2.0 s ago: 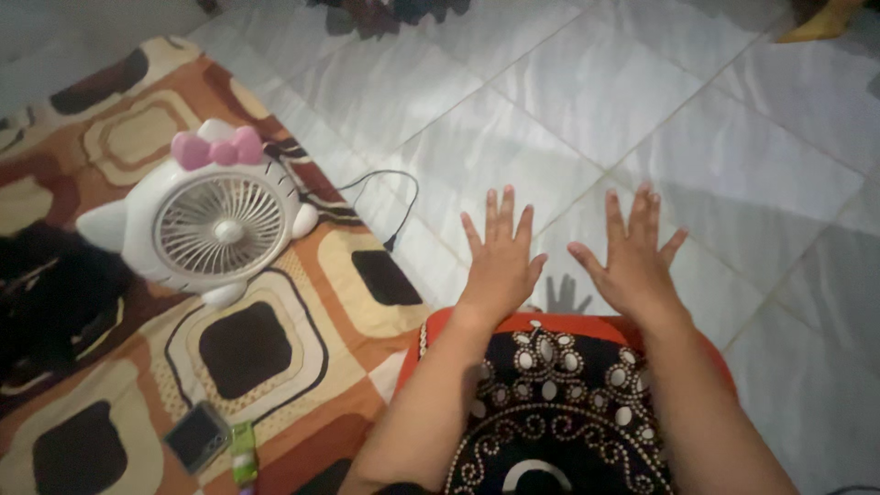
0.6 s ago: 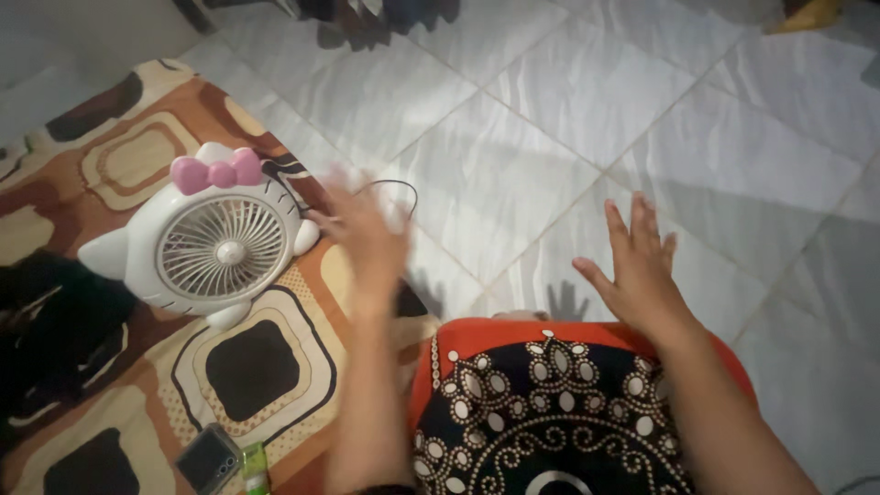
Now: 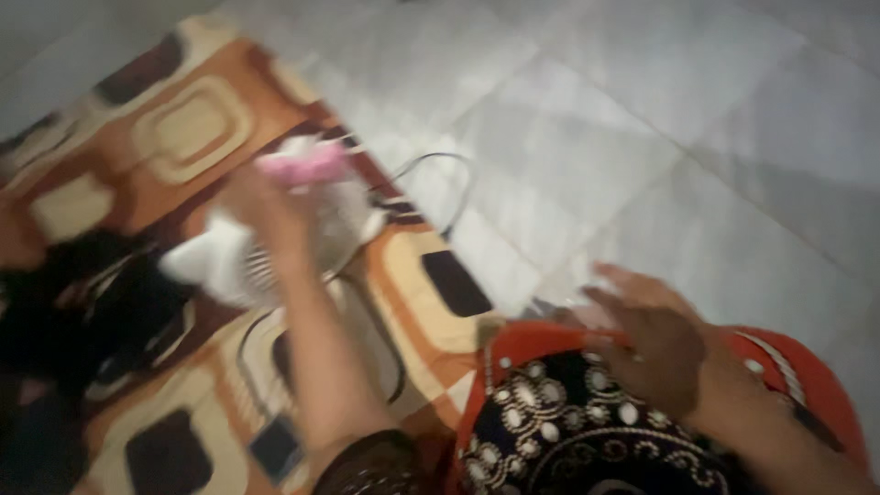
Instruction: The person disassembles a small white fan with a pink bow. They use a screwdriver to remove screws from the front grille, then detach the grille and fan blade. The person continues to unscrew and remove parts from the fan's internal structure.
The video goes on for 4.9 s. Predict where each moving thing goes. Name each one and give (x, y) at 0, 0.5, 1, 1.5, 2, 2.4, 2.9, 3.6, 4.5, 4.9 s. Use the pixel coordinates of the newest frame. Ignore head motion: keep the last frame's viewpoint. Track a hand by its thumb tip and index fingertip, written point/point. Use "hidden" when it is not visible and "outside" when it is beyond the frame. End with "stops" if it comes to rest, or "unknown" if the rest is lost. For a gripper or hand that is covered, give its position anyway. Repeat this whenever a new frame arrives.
white fan with pink bow: (286, 231) (403, 278) outside outside outside outside (787, 103) (745, 107) (708, 94) (708, 94)
screwdriver with dark red handle: hidden (694, 434) outside outside outside outside outside outside hidden hidden
left hand: (315, 188)/(265, 173) (438, 268)/(411, 248) (856, 188)/(862, 140) outside outside outside (811, 82)/(828, 56) (801, 84)/(802, 76) outside/(864, 181) outside/(851, 206)
right hand: (590, 338)/(590, 286) (618, 490)/(618, 491) outside outside outside outside outside outside outside outside

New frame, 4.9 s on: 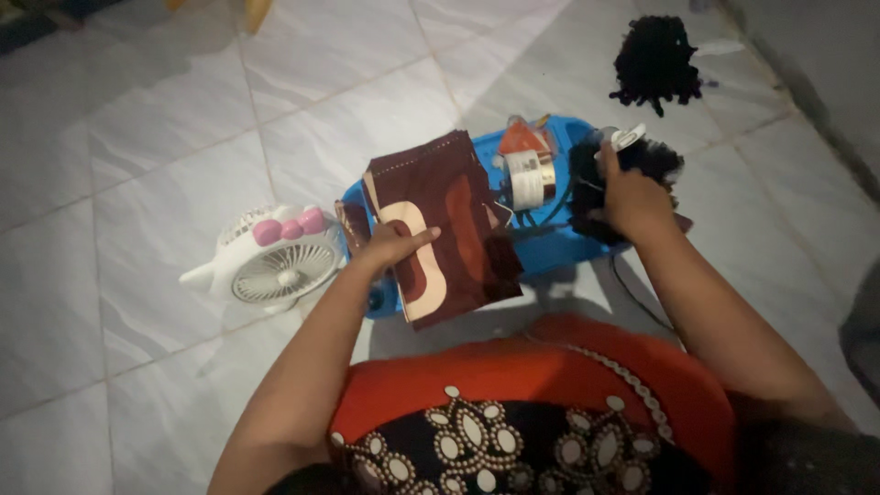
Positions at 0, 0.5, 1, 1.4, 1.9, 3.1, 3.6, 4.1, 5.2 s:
screwdriver with dark red handle: hidden (547, 176) (724, 251) (690, 259) hidden hidden (749, 207) (501, 158) (489, 170)
blue plastic lap table: (488, 220) (488, 220) (488, 220) (488, 220) (488, 220) (488, 220) (472, 230) (461, 219) (489, 215)
folded maroon patterned cloth: (443, 228) (450, 222) (471, 192) (472, 156) (682, 118) (645, 207) stops
small jar with white label: (528, 180) (531, 163) (721, 193) (680, 218) hidden hidden hidden hidden hidden
cream power strip: hidden hidden hidden hidden (477, 188) (578, 132) (743, 165) (693, 141) (693, 141)
orange plastic packet: (523, 138) (523, 138) (523, 138) (523, 138) (523, 138) (523, 138) (523, 138) (476, 140) hidden
left hand: (435, 234)/(409, 246) (431, 221)/(419, 231) (433, 200)/(424, 199) (423, 178)/(403, 163) (620, 128)/(597, 94) (592, 129)/(541, 54) (490, 208)/(475, 192) (437, 204)/(426, 185) (227, 229)/(198, 215)
right hand: (586, 212)/(605, 142) (522, 188)/(555, 138) (747, 196)/(733, 207) (691, 210)/(695, 234) (730, 146)/(725, 146) (597, 158)/(607, 103) (747, 160)/(734, 184) (503, 145)/(506, 125) (652, 197)/(647, 172)

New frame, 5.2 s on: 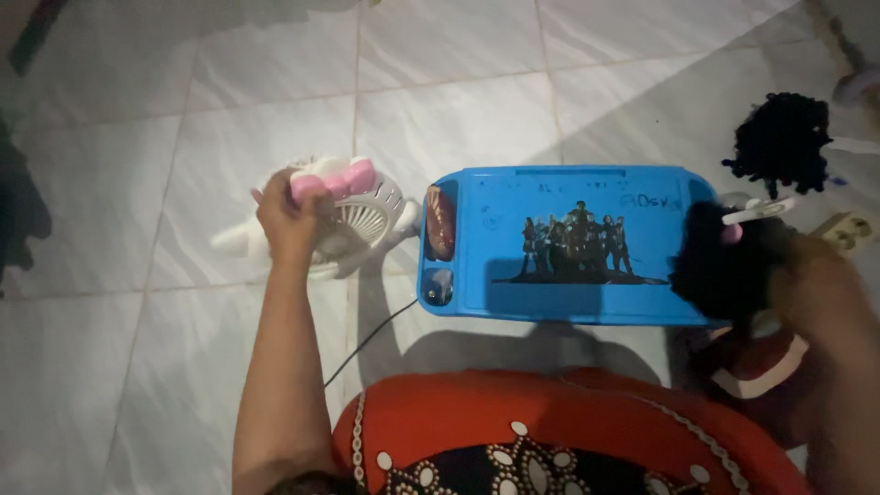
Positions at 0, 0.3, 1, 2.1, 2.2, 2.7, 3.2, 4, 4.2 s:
white fan with pink bow: (337, 217) (406, 148) (527, 182) (553, 181) (553, 180) (572, 191) (571, 170) (561, 160) (561, 160)
screwdriver with dark red handle: (604, 200) (604, 203) (630, 206) (710, 142) (708, 142) (648, 200) (602, 244) (606, 174) (595, 176)
round white fan cap: (353, 241) (353, 241) (353, 241) (353, 241) (353, 241) (353, 241) (593, 179) (579, 168) (575, 167)
left hand: (317, 190)/(295, 169) (401, 154)/(395, 107) (546, 178)/(569, 122) (511, 122)/(482, 71) (506, 120)/(477, 72) (561, 171)/(541, 134) (564, 176)/(523, 148) (531, 168)/(487, 147) (524, 167)/(481, 145)
right hand: (765, 273)/(764, 246) (594, 212)/(577, 195) (619, 212)/(606, 186) (674, 192)/(686, 131) (669, 192)/(687, 130) (677, 159)/(668, 172) (601, 174)/(594, 194) (569, 176)/(597, 172) (567, 182)/(592, 168)

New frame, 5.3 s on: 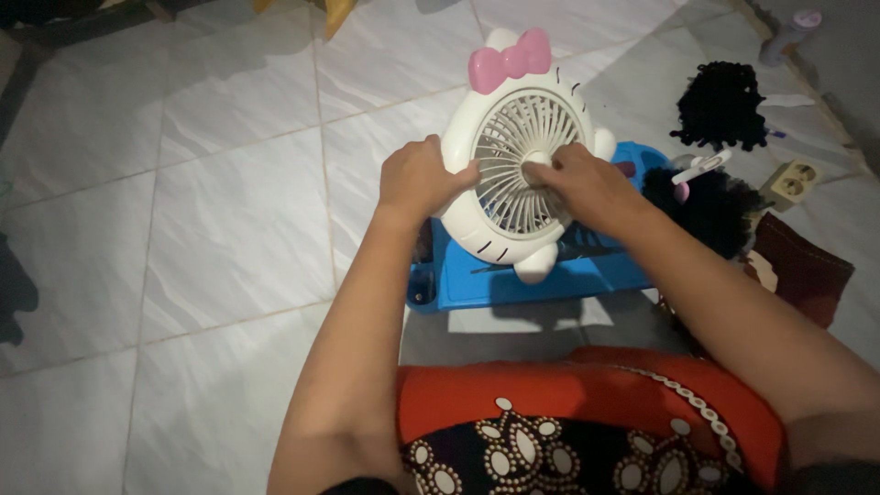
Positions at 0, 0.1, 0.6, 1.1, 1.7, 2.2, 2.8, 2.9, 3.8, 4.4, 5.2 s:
white fan with pink bow: (523, 158) (526, 159) (527, 157) (522, 162) (527, 160) (531, 160) (531, 163) (533, 163) (533, 160) (531, 160) (500, 168)
screwdriver with dark red handle: (605, 170) (568, 188) (558, 183) (562, 175) (564, 174) (565, 174) (577, 171) (567, 179) (567, 173) (573, 184) (591, 181)
round white fan cap: (535, 166) (537, 167) (546, 167) (543, 170) (545, 172) (550, 174) (552, 173) (555, 174) (557, 170) (568, 172) hidden
left hand: (478, 169)/(436, 160) (480, 167)/(438, 159) (493, 165)/(452, 154) (493, 167)/(450, 156) (492, 170)/(452, 156) (498, 169)/(458, 155) (498, 170)/(458, 156) (499, 171)/(459, 155) (500, 169)/(459, 155) (500, 170)/(458, 155) (490, 160)/(441, 145)
right hand: (549, 194)/(532, 165) (551, 192)/(548, 156) (536, 186)/(561, 168) (532, 181)/(564, 161) (548, 196)/(548, 178) (536, 180)/(567, 162) (551, 179)/(580, 171) (540, 182)/(573, 179) (542, 184)/(571, 174) (547, 193)/(572, 159) (579, 188)/(586, 173)

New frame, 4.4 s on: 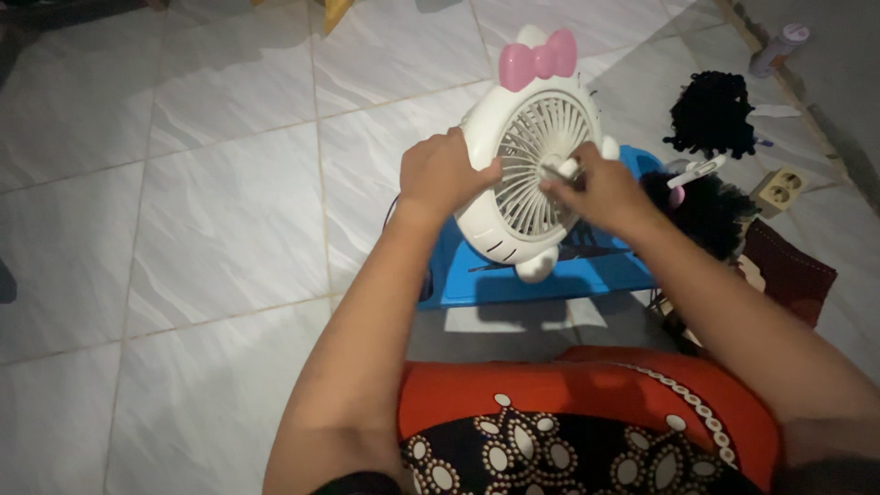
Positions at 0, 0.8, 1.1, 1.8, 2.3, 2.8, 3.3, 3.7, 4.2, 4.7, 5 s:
white fan with pink bow: (532, 157) (501, 164) (502, 165) (503, 167) (478, 159) (473, 159) (471, 161) (475, 170) (476, 166) (487, 172) (498, 181)
screwdriver with dark red handle: (572, 182) (589, 180) (567, 181) (579, 252) hidden hidden hidden hidden hidden (579, 244) (579, 244)
round white fan cap: (568, 169) hidden hidden (601, 199) (590, 204) (590, 204) hidden hidden hidden hidden hidden
left hand: (501, 166)/(459, 151) (491, 156)/(443, 140) (502, 144)/(454, 144) (502, 144)/(457, 144) (450, 131)/(405, 134) (448, 130)/(402, 137) (454, 134)/(407, 136) (460, 144)/(414, 139) (456, 167)/(406, 140) (464, 166)/(417, 109) (501, 165)/(476, 111)
right hand: (547, 190)/(572, 157) (577, 187)/(584, 172) (546, 182)/(544, 177) (563, 214)/(564, 197) (509, 216)/(499, 179) (502, 204)/(489, 179) (519, 187)/(529, 183) (534, 180)/(529, 167) (535, 188)/(523, 162) (542, 187)/(535, 173) (549, 199)/(549, 186)

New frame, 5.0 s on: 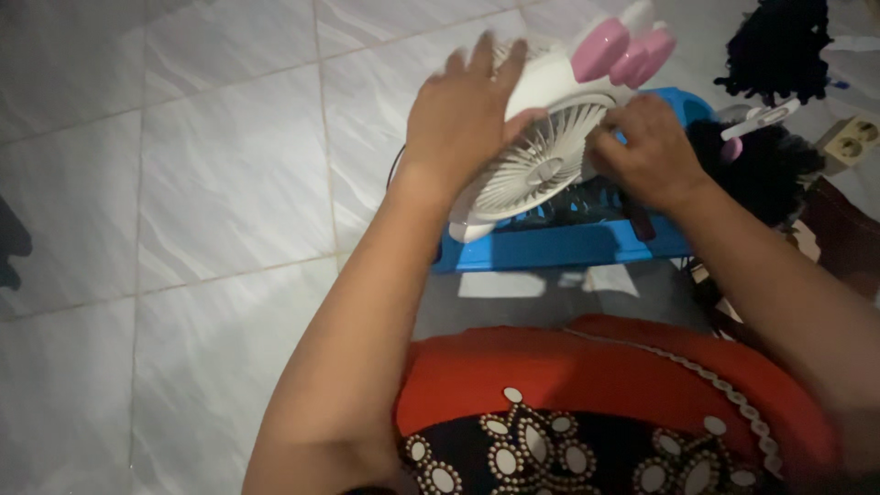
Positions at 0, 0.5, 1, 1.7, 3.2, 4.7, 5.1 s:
white fan with pink bow: (536, 135) (540, 128) (542, 133) (524, 116) stops
left hand: (543, 113)/(516, 41) (538, 108)/(498, 43) (520, 108)/(475, 72) (470, 201)/(484, 175) (480, 220)/(481, 186) (475, 189)/(466, 149) (517, 134)/(500, 60)
right hand: (596, 157)/(598, 141) (601, 148)/(600, 133) (610, 139)/(604, 119) (595, 160)/(589, 132) (601, 157)/(584, 120) (599, 111)/(622, 78) (575, 123)/(586, 92)

